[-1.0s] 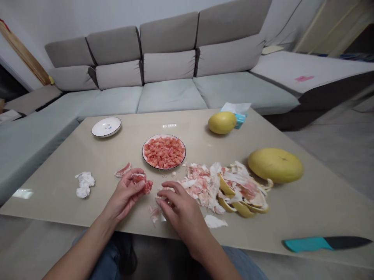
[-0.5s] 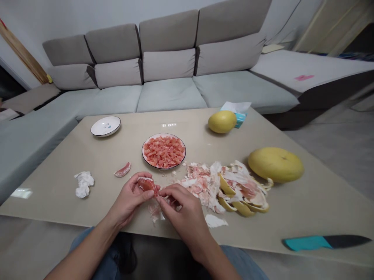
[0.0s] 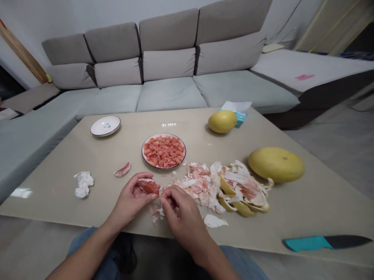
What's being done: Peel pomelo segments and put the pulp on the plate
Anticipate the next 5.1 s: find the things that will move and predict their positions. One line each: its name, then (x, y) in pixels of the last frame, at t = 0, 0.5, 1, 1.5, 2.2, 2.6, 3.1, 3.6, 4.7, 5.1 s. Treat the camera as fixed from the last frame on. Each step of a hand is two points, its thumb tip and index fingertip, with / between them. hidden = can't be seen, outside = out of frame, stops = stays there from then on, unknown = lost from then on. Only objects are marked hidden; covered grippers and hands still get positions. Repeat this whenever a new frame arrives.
partly peeled pink pomelo segment: (149, 187) (146, 185) (145, 184) (147, 188) (148, 196) (151, 192) (151, 191) (151, 191) (154, 191) (156, 193)
left hand: (157, 194)/(151, 177) (153, 186)/(147, 175) (147, 180)/(143, 176) (150, 182)/(145, 181) (155, 188)/(155, 189) (157, 194)/(159, 185) (158, 193)/(156, 189) (155, 191)/(155, 188) (156, 190)/(155, 190) (156, 190)/(158, 188)
right hand: (163, 197)/(162, 204) (159, 205)/(157, 212) (170, 197)/(161, 193) (170, 195)/(164, 183) (160, 199)/(153, 182) (162, 196)/(157, 191) (160, 195)/(158, 193) (163, 189)/(163, 186) (178, 178)/(176, 176) (177, 179)/(174, 176)

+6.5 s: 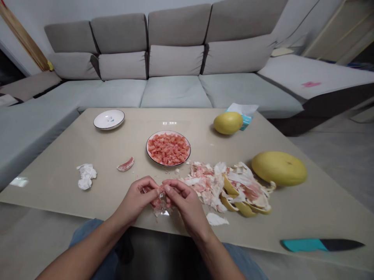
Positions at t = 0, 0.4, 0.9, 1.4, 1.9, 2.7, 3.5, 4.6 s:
partly peeled pink pomelo segment: (153, 198) (153, 196) (148, 189) (151, 182) (152, 182) (158, 186) (154, 191) (156, 183)
small piece of pink pomelo pulp: (162, 188) (172, 181) (170, 183) (168, 153) hidden hidden hidden hidden
left hand: (164, 189)/(161, 194) (162, 183)/(159, 192) (160, 185)/(160, 187) (151, 176)/(151, 176) (158, 182)/(156, 179) (165, 190)/(161, 185) (160, 187)/(162, 185) (157, 183)/(157, 181)
right hand: (165, 185)/(163, 183) (176, 179)/(171, 178) (173, 178)/(170, 184) (169, 156)/(168, 152) (169, 175)/(165, 169) (166, 190)/(161, 191) (173, 183)/(169, 196) (163, 190)/(161, 185)

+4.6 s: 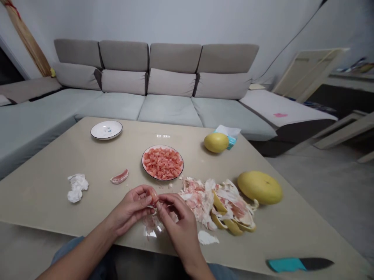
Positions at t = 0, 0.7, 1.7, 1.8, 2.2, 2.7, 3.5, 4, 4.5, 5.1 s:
partly peeled pink pomelo segment: (152, 198) (154, 204) stops
left hand: (153, 197)/(153, 196) (159, 209)/(158, 203) (160, 212)/(160, 208) (160, 213)/(159, 208) (160, 213)/(160, 203) (159, 213)/(161, 207) (159, 214)/(162, 209) (160, 212)/(159, 206) (157, 198)/(156, 198) (159, 203)/(157, 204)
right hand: (159, 205)/(157, 200) (161, 209)/(159, 206) (164, 206)/(164, 214) (164, 206)/(165, 214) (168, 206)/(163, 203) (162, 209)/(161, 214) (162, 210)/(162, 214) (167, 202)/(167, 212) (165, 206)/(166, 211) (159, 207)/(159, 206)

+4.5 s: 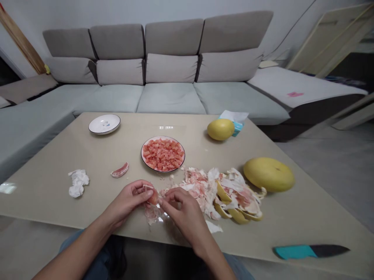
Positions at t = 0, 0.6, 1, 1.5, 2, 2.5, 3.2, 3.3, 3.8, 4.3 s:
partly peeled pink pomelo segment: (151, 195) (152, 196) (151, 195) (150, 191) (149, 192) (140, 197) (141, 200) (141, 200) (142, 201) (144, 204)
left hand: (154, 191)/(154, 190) (157, 195)/(155, 196) (153, 189)/(152, 191) (150, 185)/(150, 187) (151, 186)/(152, 184) (155, 194)/(158, 192) (153, 196)/(156, 197) (153, 197)/(155, 197) (151, 199)/(155, 200) (156, 201)/(158, 203)
right hand: (164, 198)/(165, 203) (157, 200)/(157, 198) (161, 194)/(162, 195) (163, 191)/(162, 187) (169, 186)/(167, 190) (164, 189)/(161, 190) (161, 190)/(160, 193) (161, 190)/(160, 192) (164, 187)/(162, 191) (168, 186)/(164, 190)

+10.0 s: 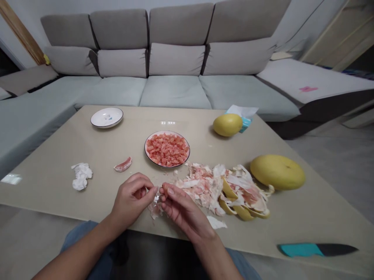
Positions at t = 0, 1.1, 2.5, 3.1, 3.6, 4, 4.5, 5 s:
partly peeled pink pomelo segment: (140, 193) (146, 183) (156, 184) (157, 188) (159, 190) (160, 187) (159, 188) (156, 187)
small piece of pink pomelo pulp: (162, 190) (175, 160) hidden hidden hidden hidden hidden hidden
left hand: (155, 187)/(156, 190) (146, 170)/(151, 176) (157, 182)/(158, 179) (162, 192)/(160, 187) (160, 188)/(157, 184) (159, 188)/(156, 184) (159, 188)/(155, 186) (155, 185)/(156, 178)
right hand: (168, 189)/(164, 186) (174, 162)/(172, 159) (165, 185)/(161, 186) (162, 188)/(162, 190) (164, 187)/(164, 183) (170, 182)/(168, 182) (173, 180)/(168, 182) (166, 189)/(165, 181)

